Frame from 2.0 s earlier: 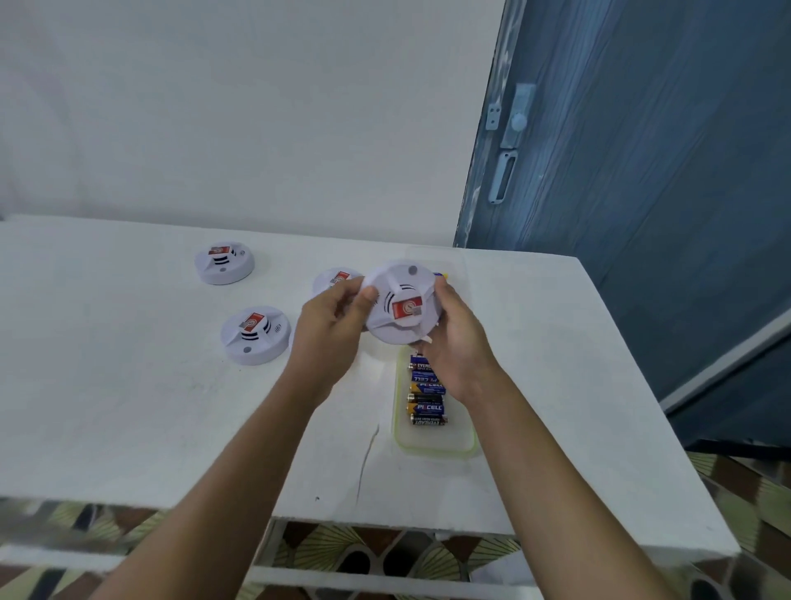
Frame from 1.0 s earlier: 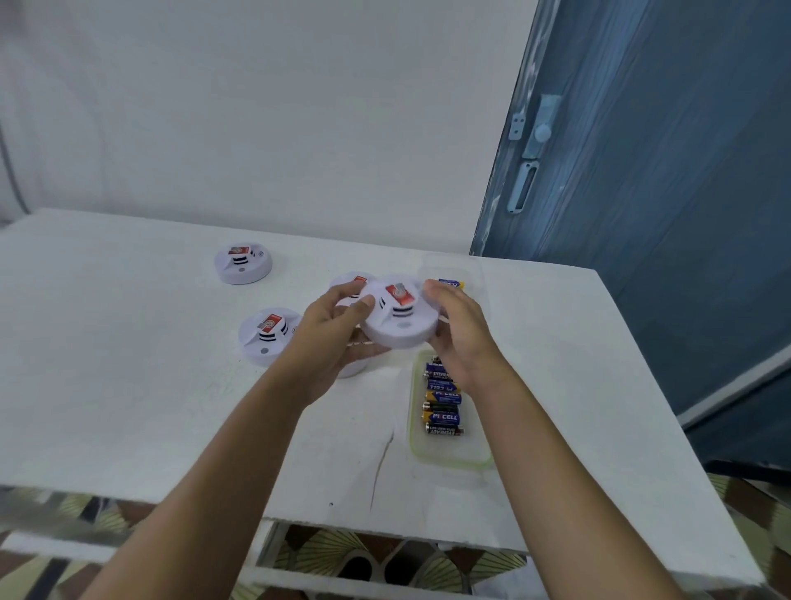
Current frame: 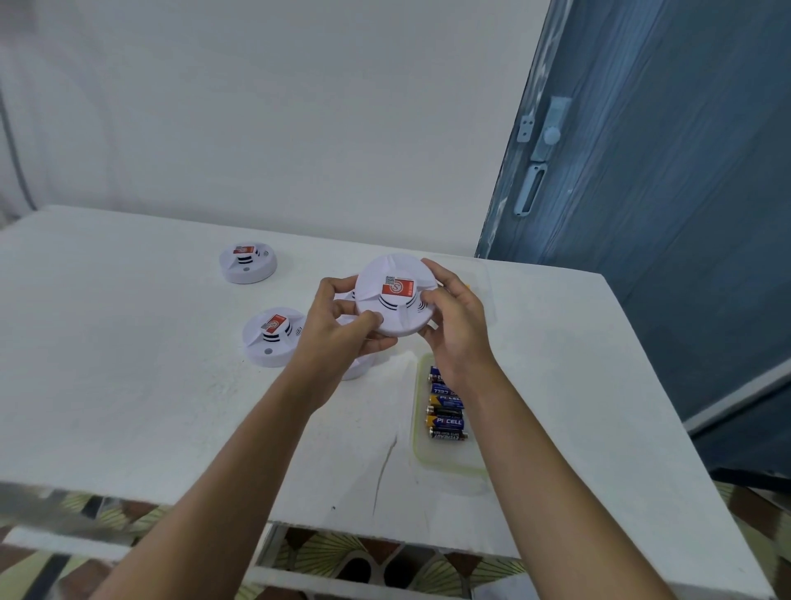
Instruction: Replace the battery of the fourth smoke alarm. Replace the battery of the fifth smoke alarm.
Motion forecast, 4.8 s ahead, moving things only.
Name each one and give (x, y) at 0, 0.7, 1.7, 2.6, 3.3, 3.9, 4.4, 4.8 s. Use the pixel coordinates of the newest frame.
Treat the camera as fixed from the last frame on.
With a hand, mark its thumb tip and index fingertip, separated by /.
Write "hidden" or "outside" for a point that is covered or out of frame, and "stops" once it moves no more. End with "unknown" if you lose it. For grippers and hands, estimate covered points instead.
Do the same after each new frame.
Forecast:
white round smoke alarm: (395, 294) (397, 297) (357, 307) (292, 288) stops
white round smoke alarm: (248, 262) (248, 262) (248, 262) (248, 262) (248, 262) (243, 260) (253, 234) (311, 260)
left hand: (381, 314)/(364, 285) (381, 319)/(365, 288) (325, 298)/(337, 310) (266, 279)/(269, 283) (240, 265)/(237, 283) (236, 262)/(222, 271) (247, 260)/(229, 229) (292, 297)/(290, 270)
right hand: (423, 295)/(417, 263) (424, 299)/(418, 266) (382, 301)/(368, 272) (307, 280)/(309, 275) (279, 256)/(279, 243) (245, 245)/(250, 259) (292, 226)/(271, 229) (328, 233)/(308, 228)

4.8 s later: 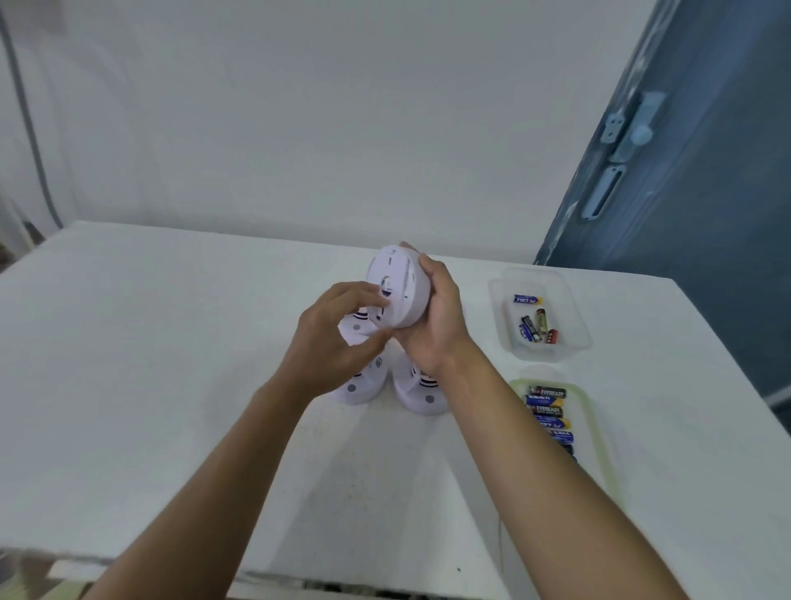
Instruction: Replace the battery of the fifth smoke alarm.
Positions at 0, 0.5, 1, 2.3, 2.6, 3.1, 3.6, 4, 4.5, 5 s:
white round smoke alarm: (399, 286) (452, 325) (495, 342) (595, 370) (606, 371) (616, 372) (620, 373) (628, 368) (648, 385) (641, 389)
white mounting plate: (389, 285) (454, 329) (504, 349) (497, 477) stops
blue and yellow AA battery: hidden hidden (496, 372) (586, 401) (605, 402) (614, 400) (619, 397) (632, 388) (623, 401) (583, 485)
blue and yellow AA battery: hidden hidden hidden (568, 378) (579, 379) (589, 379) (595, 379) (604, 386) (615, 395) (609, 401)
left hand: (388, 331)/(384, 300) (458, 334)/(425, 306) (492, 341)/(462, 327) (607, 403)/(571, 366) (627, 409)/(581, 366) (625, 407)/(591, 376) (647, 410)/(595, 372) (644, 391)/(601, 368) (608, 405)/(609, 379) (587, 491)/(588, 465)
right hand: (419, 257)/(395, 250) (462, 288)/(447, 287) (514, 304)/(492, 298) (640, 348)/(598, 327) (647, 344)/(611, 328) (654, 342)/(629, 331) (659, 343)/(632, 331) (665, 340)/(642, 328) (695, 360)/(664, 346) (687, 367)/(656, 351)

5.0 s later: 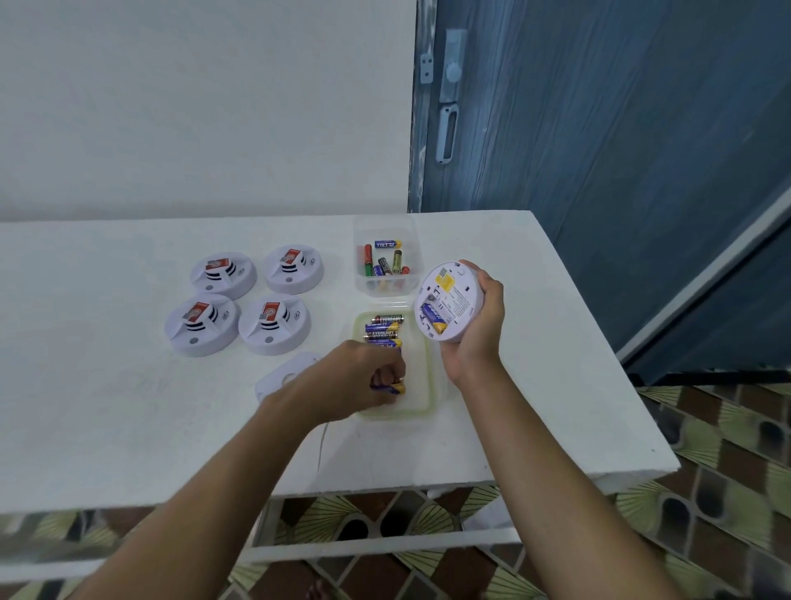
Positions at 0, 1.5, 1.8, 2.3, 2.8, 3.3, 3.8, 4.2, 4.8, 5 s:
white round smoke alarm: (449, 301) (441, 289) (460, 294) (454, 296) (444, 291) (458, 271) (472, 260) (470, 254) stops
blue and yellow AA battery: (434, 318) (428, 302) (417, 337) (389, 395) stops
blue and yellow AA battery: (378, 271) (378, 271) (378, 271) (378, 271) (378, 271) hidden hidden hidden hidden (396, 255)
left hand: (398, 393)/(402, 373) (435, 301)/(442, 317) (409, 341)/(414, 330) (390, 404)/(397, 389) (390, 394)/(386, 385) (387, 267)/(394, 272) (390, 257)/(379, 250) (388, 241)/(390, 247) (381, 268)/(379, 261) (391, 257)/(393, 252)
right hand: (473, 273)/(452, 264) (459, 267)/(447, 252) (482, 270)/(470, 257) (477, 272)/(461, 260) (466, 265)/(450, 255) (488, 251)/(466, 242) (499, 239)/(479, 230) (497, 233)/(479, 227) stops

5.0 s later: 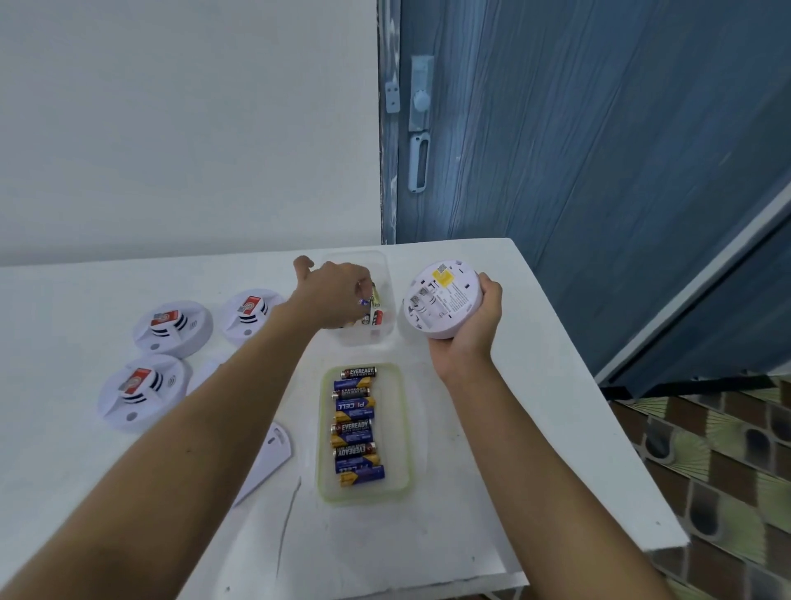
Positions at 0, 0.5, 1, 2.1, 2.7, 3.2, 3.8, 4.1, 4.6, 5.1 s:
white round smoke alarm: (442, 298) (439, 301) (430, 308) (431, 300) (444, 291) (439, 288) (435, 301) (427, 303) (387, 313) (348, 331)
blue and yellow AA battery: (366, 302) (395, 290) (399, 298) (421, 312) (433, 296) (429, 292) (422, 304) (413, 307) (372, 320) (336, 340)
blue and yellow AA battery: (359, 285) (359, 285) (359, 285) (359, 285) hidden hidden (393, 289) (397, 314) (358, 334) (319, 358)
left hand: (362, 303)/(363, 296) (404, 296)/(408, 288) (397, 282)/(383, 284) (408, 299)/(414, 299) (362, 275)/(379, 270) (361, 288)/(362, 277) (391, 288)/(378, 283) (400, 333)/(395, 329) (363, 348)/(363, 336) (332, 374)/(322, 368)
right hand: (472, 275)/(453, 270) (471, 279)/(436, 266) (465, 287)/(427, 271) (456, 277)/(429, 265) (466, 262)/(450, 256) (462, 260)/(443, 252) (460, 276)/(438, 271) (455, 276)/(430, 270) (414, 286)/(386, 276) (373, 298)/(344, 288)

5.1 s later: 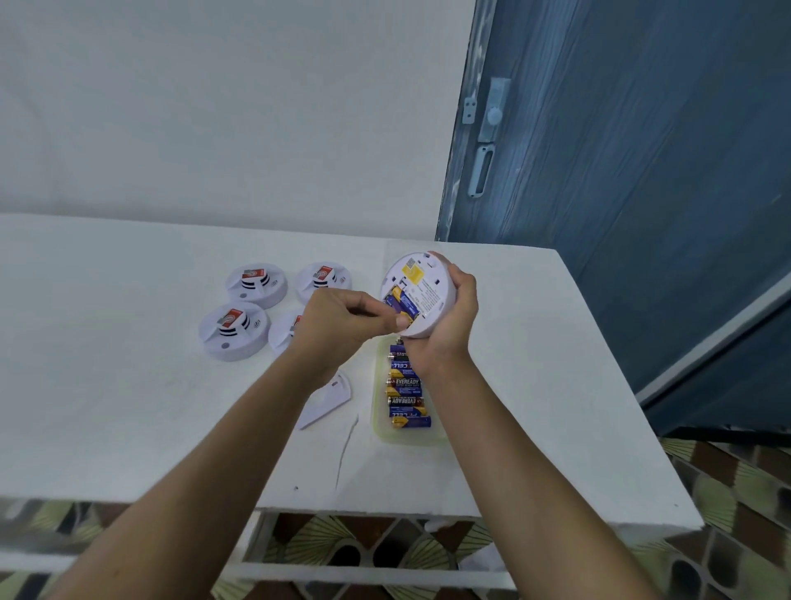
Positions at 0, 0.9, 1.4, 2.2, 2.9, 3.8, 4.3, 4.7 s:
white round smoke alarm: (418, 294) (386, 312) (376, 308) (371, 305) (369, 295) (372, 309) (375, 308) (349, 293)
white mounting plate: (325, 398) (317, 366) (327, 296) (342, 301) (361, 294) (368, 304) (371, 299) hidden
blue and yellow AA battery: (405, 302) (375, 320) (365, 316) hidden hidden hidden hidden hidden
blue and yellow AA battery: (397, 308) (369, 329) (358, 326) hidden hidden hidden hidden hidden
left hand: (405, 323)/(397, 318) (299, 366)/(303, 378) (306, 304)/(313, 285) (362, 308)/(335, 268) (375, 302)/(360, 273) (372, 323)/(372, 295) (346, 342)/(355, 300) (329, 297)/(328, 278)
right hand: (443, 269)/(419, 259) (411, 288)/(388, 275) (401, 280)/(379, 275) (384, 275)/(362, 269) (385, 264)/(360, 261) (390, 273)/(346, 280) (398, 275)/(367, 278) (385, 271)/(352, 284)

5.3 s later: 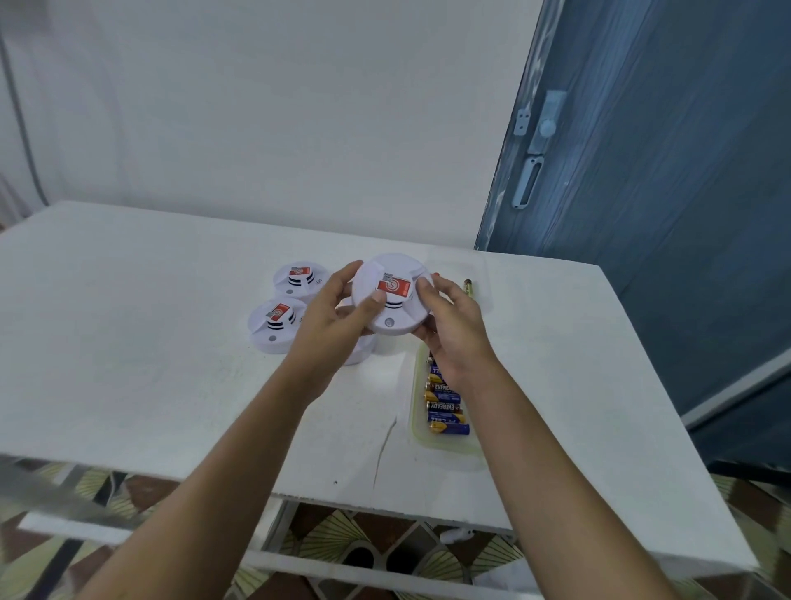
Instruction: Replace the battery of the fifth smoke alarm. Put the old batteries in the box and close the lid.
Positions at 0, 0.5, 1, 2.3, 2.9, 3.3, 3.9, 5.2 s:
white round smoke alarm: (393, 293) (381, 294) (378, 292) (341, 285) (223, 272) (227, 283) (229, 286) (241, 286)
left hand: (380, 292)/(367, 265) (380, 320)/(355, 260) (374, 317)/(349, 258) (318, 286)/(310, 261) (194, 265)/(199, 261) (198, 279)/(212, 278) (209, 275)/(209, 282) (418, 357)/(406, 349)
right hand: (419, 281)/(414, 274) (409, 286)/(410, 274) (402, 286)/(407, 275) (368, 282)/(370, 272) (256, 263)/(252, 269) (245, 251)/(244, 273) (238, 257)/(246, 273) (480, 350)/(481, 349)

